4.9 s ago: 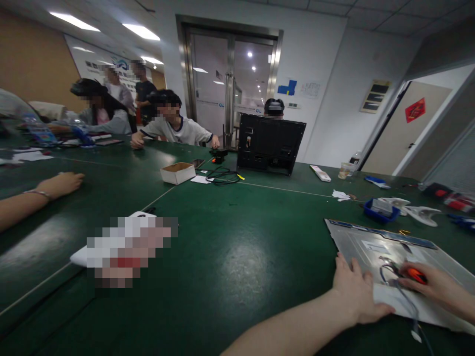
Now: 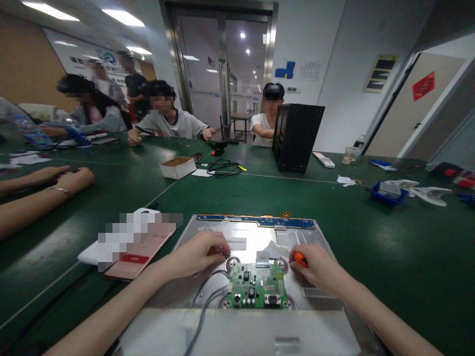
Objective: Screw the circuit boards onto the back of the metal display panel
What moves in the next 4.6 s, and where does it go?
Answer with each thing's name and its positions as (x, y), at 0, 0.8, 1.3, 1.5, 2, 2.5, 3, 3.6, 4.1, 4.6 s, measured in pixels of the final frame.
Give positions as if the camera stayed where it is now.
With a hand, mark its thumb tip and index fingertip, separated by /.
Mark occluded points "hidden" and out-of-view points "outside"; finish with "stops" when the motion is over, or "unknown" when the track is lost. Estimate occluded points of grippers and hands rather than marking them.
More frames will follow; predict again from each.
green circuit board with cables: (257, 285) (257, 285) (257, 285) (257, 285) (255, 286) (257, 285) (256, 260) (258, 252) (257, 255) (255, 286)
orange and black screwdriver: (299, 259) (251, 236) (266, 232) (282, 248) (276, 274) (289, 266) (289, 249) (296, 248) (299, 258) (296, 265)
left hand: (223, 258)/(227, 261) (197, 290)/(198, 296) (213, 277)/(209, 286) (218, 253)/(219, 259) (239, 248)/(239, 247) (240, 242)/(234, 249) (234, 274)/(244, 263) (237, 253)/(232, 259) (231, 260)/(235, 258) (228, 303)/(243, 268)
right hand: (293, 263)/(290, 266) (249, 244)/(247, 245) (260, 238)/(254, 234) (271, 251)/(268, 247) (266, 317)/(255, 269) (270, 265)/(268, 271) (268, 244)/(274, 251) (279, 248)/(285, 258) (282, 256)/(281, 263) (286, 281)/(277, 268)

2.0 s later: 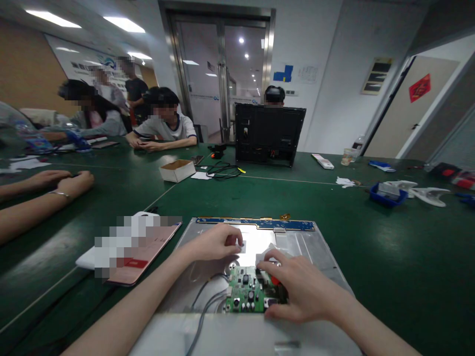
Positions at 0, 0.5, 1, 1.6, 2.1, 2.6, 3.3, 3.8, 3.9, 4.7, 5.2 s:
green circuit board with cables: (255, 290) (256, 289) (255, 263) (257, 254) (257, 258) (255, 289) (256, 288) (286, 278) stops
orange and black screwdriver: (275, 277) (288, 269) (289, 251) (295, 250) (299, 261) (296, 267) (291, 274) (329, 251) (324, 250) (305, 227) (300, 236)
left hand: (238, 251)/(238, 250) (240, 245)/(233, 252) (233, 278)/(243, 266) (236, 256)/(231, 263) (230, 263)/(234, 261) (228, 307)/(242, 272) (235, 304)/(242, 271) (243, 231)/(239, 239) (245, 230)/(241, 240) (268, 228)/(267, 237) (265, 231)/(265, 236)
right hand: (266, 321)/(254, 272) (270, 268)/(268, 274) (268, 246)/(273, 253) (279, 251)/(285, 261) (281, 259)/(281, 265) (285, 284)/(276, 271) (282, 309)/(273, 270) (329, 226)/(311, 228) (323, 222)/(304, 233) (310, 206)/(297, 219) (303, 213)/(290, 229)

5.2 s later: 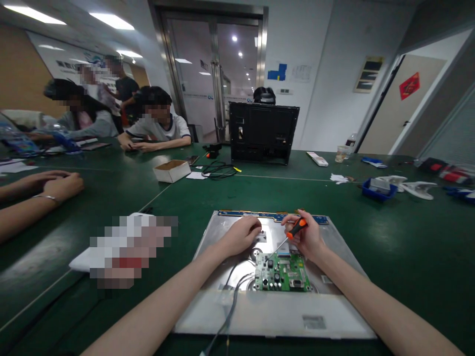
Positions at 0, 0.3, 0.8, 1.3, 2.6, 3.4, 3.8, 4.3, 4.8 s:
orange and black screwdriver: (294, 231) (296, 229) (298, 228) (298, 228) (294, 210) (262, 209) (268, 220) (274, 220) (270, 224)
left hand: (260, 229)/(261, 233) (257, 232)/(258, 236) (251, 237)/(254, 239) (255, 251)/(257, 252) (258, 256)/(260, 257) stops
right hand: (296, 210)/(284, 225) (300, 207)/(287, 223) (302, 206)/(290, 221) (301, 206)/(288, 221) (290, 211)/(291, 209) (256, 215)/(258, 198) (261, 225)/(266, 208) (267, 224)/(275, 201) (267, 227)/(273, 202)

